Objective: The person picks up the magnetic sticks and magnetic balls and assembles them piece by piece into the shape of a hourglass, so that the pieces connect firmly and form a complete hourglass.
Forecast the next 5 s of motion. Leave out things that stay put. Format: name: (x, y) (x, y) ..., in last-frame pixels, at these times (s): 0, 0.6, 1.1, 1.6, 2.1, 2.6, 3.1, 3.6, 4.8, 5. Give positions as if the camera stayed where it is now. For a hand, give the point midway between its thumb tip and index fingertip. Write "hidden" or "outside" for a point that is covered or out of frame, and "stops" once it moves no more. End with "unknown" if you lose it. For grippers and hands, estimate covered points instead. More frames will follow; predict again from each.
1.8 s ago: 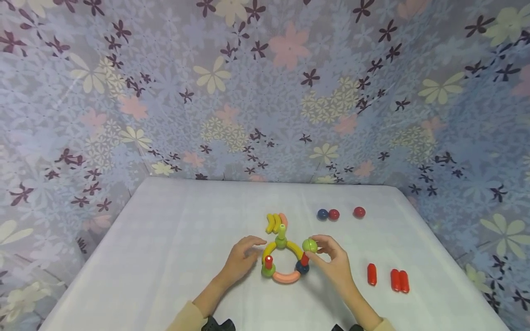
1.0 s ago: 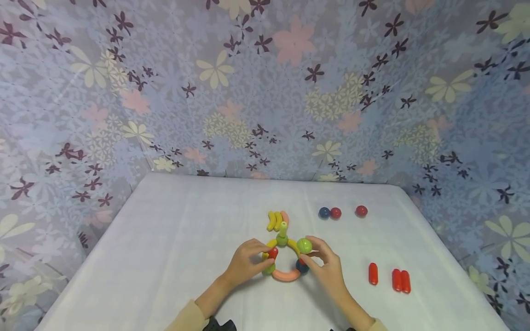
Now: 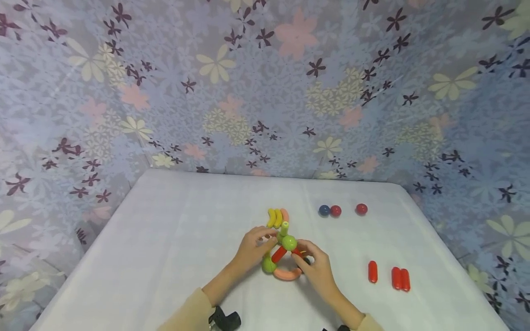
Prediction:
red magnetic stick: (373, 271) (373, 271) (373, 271) (373, 271) (373, 270) (373, 268) (347, 240) (300, 221) (283, 230) (283, 230)
left hand: (285, 236) (294, 234) (294, 239) (282, 240) (278, 254) (278, 259) stops
right hand: (297, 246) (299, 249) (299, 248) (298, 248) (358, 248) (377, 261) (354, 235) (308, 215) (302, 224) (320, 225)

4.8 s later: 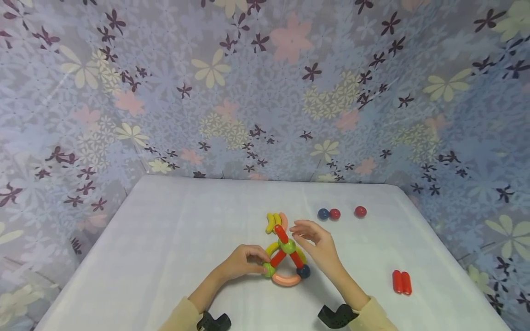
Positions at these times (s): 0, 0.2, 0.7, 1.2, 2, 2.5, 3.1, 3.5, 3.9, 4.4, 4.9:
red magnetic stick: (406, 283) (406, 283) (406, 283) (406, 282) (379, 251) (321, 227) (294, 227) stops
right hand: (301, 228) (318, 229) (394, 252) (417, 276) (383, 244) (327, 222) (301, 222) (298, 224) (313, 207) (337, 205) (340, 213)

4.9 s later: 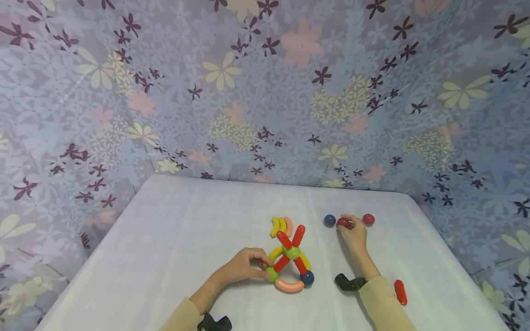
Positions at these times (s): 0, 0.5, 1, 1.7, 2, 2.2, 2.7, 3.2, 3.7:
red magnetic ball: (344, 222) (320, 207) (278, 223) stops
left hand: (279, 270) (279, 270) (278, 269) (279, 270) (279, 269) (279, 269) (278, 264) (278, 230) (285, 225)
right hand: (347, 220) (326, 204) (286, 217) (285, 219) (284, 219) (284, 220) (287, 216) (327, 202) (334, 214)

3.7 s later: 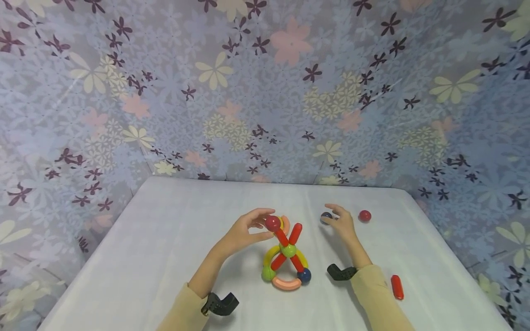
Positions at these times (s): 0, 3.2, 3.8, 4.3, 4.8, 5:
blue magnetic ball: (326, 218) (301, 215) stops
pink curved magnetic stick: (287, 223) (288, 222) (285, 206) (283, 190) (281, 204) (282, 206)
right hand: (330, 210) (296, 227) (313, 216) (295, 190) (292, 199) (292, 202)

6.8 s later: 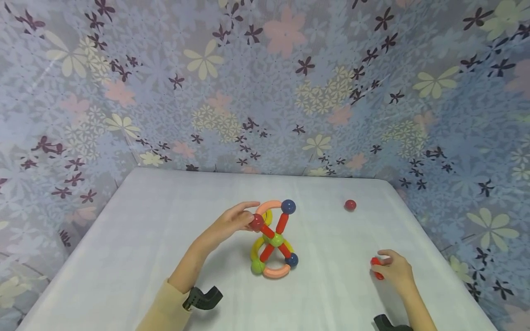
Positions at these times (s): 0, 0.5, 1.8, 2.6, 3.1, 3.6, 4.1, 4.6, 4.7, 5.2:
red magnetic stick: (377, 268) (318, 230) (284, 231) stops
red magnetic ball: (256, 222) (255, 222) (257, 228) (258, 231) stops
blue magnetic ball: (288, 207) (288, 207) (271, 203) (276, 203) stops
pink curved magnetic stick: (268, 205) (268, 205) (258, 209) stops
red magnetic ball: (350, 205) (350, 205) (350, 205) (350, 205) (352, 204) (348, 205) (303, 212) (291, 220) (291, 220) (296, 227)
right hand: (378, 257) (324, 223) (290, 227) (332, 204) (351, 200) (350, 202) (308, 211) (295, 219) (295, 220) (302, 208)

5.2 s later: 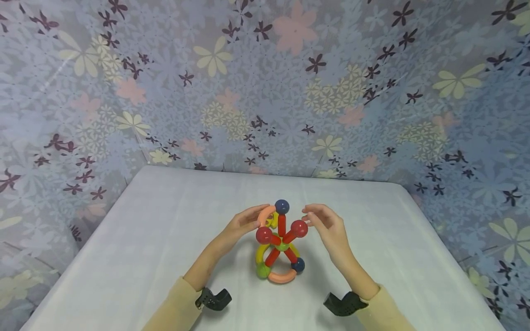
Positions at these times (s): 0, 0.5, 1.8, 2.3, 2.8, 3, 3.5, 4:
yellow curved magnetic stick: hidden hidden (291, 219) (313, 207) (299, 201) (298, 205) (301, 211) (295, 209)
right hand: (309, 211) (286, 216) (300, 217) (320, 204) (307, 199) (307, 203) stops

